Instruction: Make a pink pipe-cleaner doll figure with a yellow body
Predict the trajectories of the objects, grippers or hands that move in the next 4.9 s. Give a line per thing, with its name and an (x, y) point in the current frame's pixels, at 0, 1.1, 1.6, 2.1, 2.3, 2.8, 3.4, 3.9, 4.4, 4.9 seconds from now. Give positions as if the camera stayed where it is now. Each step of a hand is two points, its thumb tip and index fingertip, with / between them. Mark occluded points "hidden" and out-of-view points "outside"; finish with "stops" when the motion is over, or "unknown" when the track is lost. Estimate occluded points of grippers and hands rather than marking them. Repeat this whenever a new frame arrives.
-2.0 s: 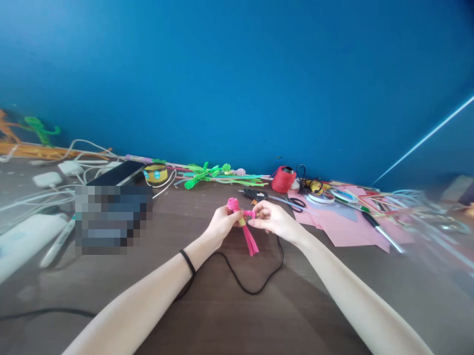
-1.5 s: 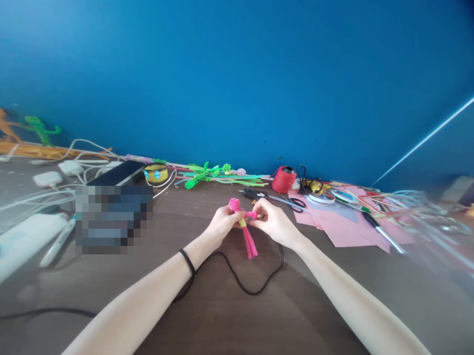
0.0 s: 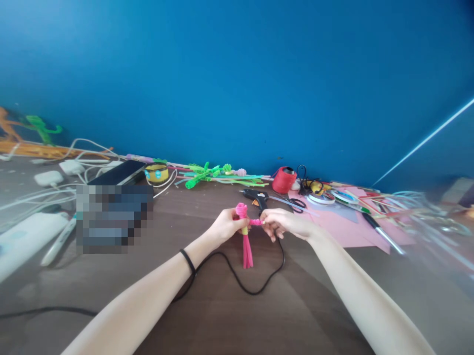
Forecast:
right hand: (264, 221)/(264, 226) (257, 211)/(259, 214) (257, 217)/(259, 215) (258, 215)/(258, 214) (258, 210)/(260, 214) (255, 219)/(257, 217) (257, 223)/(254, 219) (259, 219)/(260, 226) (255, 214)/(259, 226) (258, 214)/(260, 221)

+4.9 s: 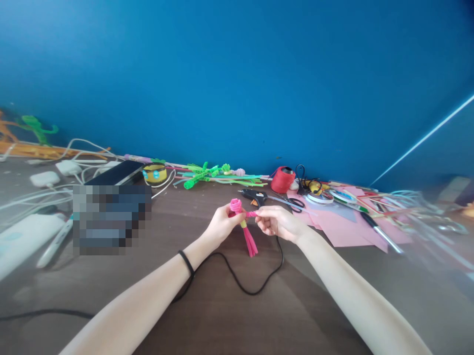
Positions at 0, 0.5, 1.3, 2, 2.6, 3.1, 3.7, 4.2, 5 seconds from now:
left hand: (247, 214)/(245, 216) (246, 215)/(244, 216) (246, 213)/(244, 215) (246, 213)/(244, 215) (247, 216)/(245, 218) (237, 203)/(242, 204) (245, 209)/(243, 207) (247, 214)/(241, 212) (242, 209)/(238, 212)
right hand: (256, 214)/(259, 221) (254, 211)/(256, 220) (255, 212)/(259, 215) (256, 205)/(257, 216) (251, 217)/(254, 222) (254, 211)/(259, 215) (251, 216)/(248, 208) stops

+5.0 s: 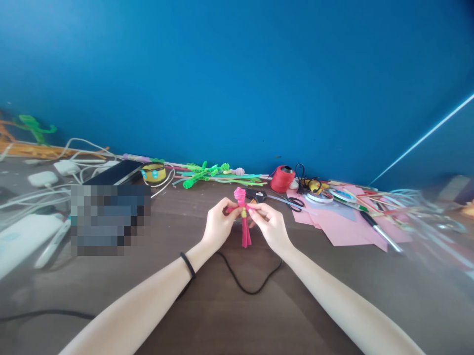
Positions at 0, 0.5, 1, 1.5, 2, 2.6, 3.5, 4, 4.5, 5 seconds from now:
pink pipe-cleaner doll with yellow body: (244, 212) (242, 207) (240, 206) (238, 205) (238, 207) (240, 205) (246, 204) (245, 201) stops
left hand: (241, 208)/(237, 212) (244, 210)/(241, 201) (242, 208)/(240, 205) (240, 207)/(237, 203) (238, 202)/(238, 202) (242, 210)/(243, 205) (249, 214)/(249, 208) (246, 213)/(248, 210) (246, 212)/(247, 211) (242, 211)/(243, 210)
right hand: (249, 212)/(246, 208) (250, 211)/(247, 203) (246, 216)/(249, 202) (250, 213)/(251, 207) (251, 213)/(245, 203) (255, 208)/(249, 202) (245, 218)/(249, 216) (245, 216)/(248, 214) (246, 219)/(247, 215) (248, 218)/(246, 217)

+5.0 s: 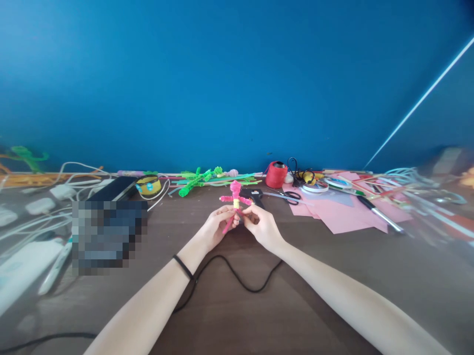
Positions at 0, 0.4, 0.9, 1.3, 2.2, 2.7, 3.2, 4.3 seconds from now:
pink pipe-cleaner doll with yellow body: (236, 203) (235, 203) (238, 199) (238, 200) (225, 196) (219, 195) stops
bunch of green and pastel pipe cleaners: (226, 180) (226, 180) (226, 180) (226, 180) (224, 177) (221, 169) (222, 171) (224, 176)
left hand: (237, 212)/(238, 212) (234, 212)/(235, 213) (240, 214)/(242, 209) (237, 214)/(240, 210) (228, 202)/(226, 205) (223, 200)/(223, 204) stops
right hand: (244, 218)/(242, 218) (247, 216)/(243, 214) (246, 214)/(244, 211) (245, 215)/(243, 213) (235, 183)/(234, 175) (237, 169)/(237, 170) (239, 170)/(236, 167) (257, 183)/(249, 189)

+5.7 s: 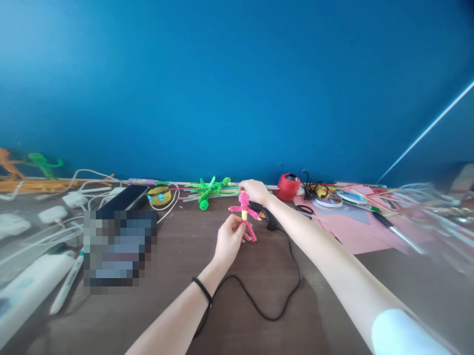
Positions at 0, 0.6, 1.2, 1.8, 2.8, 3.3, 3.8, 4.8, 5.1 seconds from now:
right hand: (242, 191)/(241, 194) (246, 190)/(240, 190) (242, 197)/(241, 197) (236, 190)/(231, 189) (232, 175)/(230, 178) (236, 173)/(233, 176) (236, 178)/(230, 182) (232, 197)/(233, 196) (234, 186)/(233, 188)

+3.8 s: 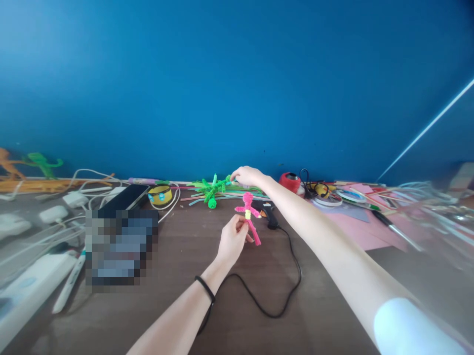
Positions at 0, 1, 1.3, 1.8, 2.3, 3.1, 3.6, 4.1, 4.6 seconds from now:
pink pipe-cleaner doll with yellow body: (248, 214) (248, 214) (247, 214) (244, 213) (237, 212) (240, 209) (249, 211) (255, 214) (256, 214)
light pink pipe cleaner: hidden hidden (265, 182) (276, 161) (280, 220) (291, 223) (291, 226) (268, 221) (267, 221)
bunch of green and pastel pipe cleaners: (234, 192) (251, 200) stops
left hand: (248, 225)/(249, 226) (249, 226)/(249, 226) (248, 224)/(248, 226) (248, 222)/(244, 224) (245, 222)/(240, 221) (247, 219)/(248, 213) (257, 221)/(256, 218) (260, 225)/(262, 220) (262, 225)/(262, 219)
right hand: (237, 178)/(230, 181) (233, 196)/(233, 196) (234, 185)/(233, 187) (261, 155)/(253, 156) (270, 223)/(266, 227) (269, 223)/(268, 233) (265, 225)/(266, 231) (263, 223)/(259, 226) (263, 222)/(267, 225)

